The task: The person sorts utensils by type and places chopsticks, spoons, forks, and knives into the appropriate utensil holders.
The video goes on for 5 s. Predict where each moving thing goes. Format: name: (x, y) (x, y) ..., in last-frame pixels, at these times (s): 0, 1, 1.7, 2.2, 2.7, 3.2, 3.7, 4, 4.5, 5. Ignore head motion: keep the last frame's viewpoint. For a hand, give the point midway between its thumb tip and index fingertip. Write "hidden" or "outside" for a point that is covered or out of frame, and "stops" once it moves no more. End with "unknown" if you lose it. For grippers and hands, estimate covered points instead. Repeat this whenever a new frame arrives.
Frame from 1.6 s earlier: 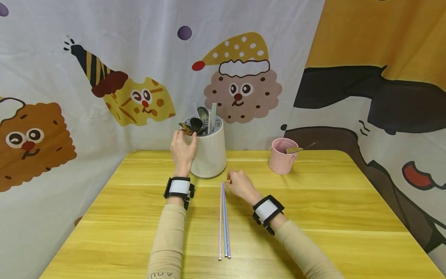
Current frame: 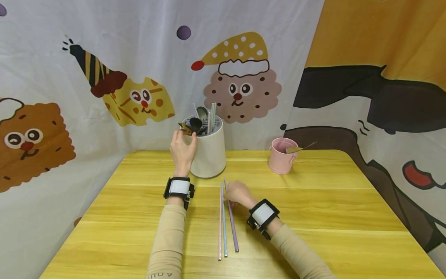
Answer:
purple straw: (231, 215) (229, 159) (244, 130) (243, 120) (224, 117) (224, 112) (214, 108) stops
right hand: (231, 199) (238, 150) (251, 129) (249, 119) (232, 112) (227, 119) (225, 124) (223, 143) (223, 178) (228, 206)

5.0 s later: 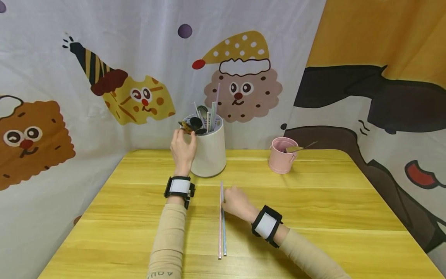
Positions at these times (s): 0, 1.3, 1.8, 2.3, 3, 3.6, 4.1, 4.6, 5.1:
blue straw: (224, 219) (227, 195) (234, 145) (244, 106) (224, 109) (204, 116) stops
right hand: (228, 205) (229, 190) (236, 147) (243, 111) (226, 112) (224, 130) (221, 171) (221, 207) (222, 213)

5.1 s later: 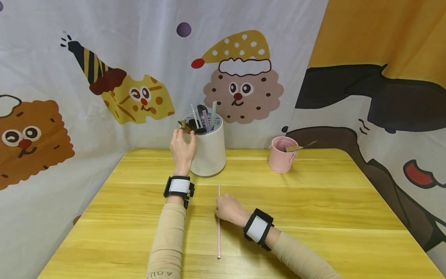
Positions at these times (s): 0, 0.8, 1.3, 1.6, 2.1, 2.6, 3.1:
pink straw: (219, 219) (225, 182) (232, 147) (240, 132) (247, 117) (231, 110) (210, 123)
right hand: (221, 214) (228, 182) (234, 151) (237, 142) (242, 122) (231, 114) (223, 118)

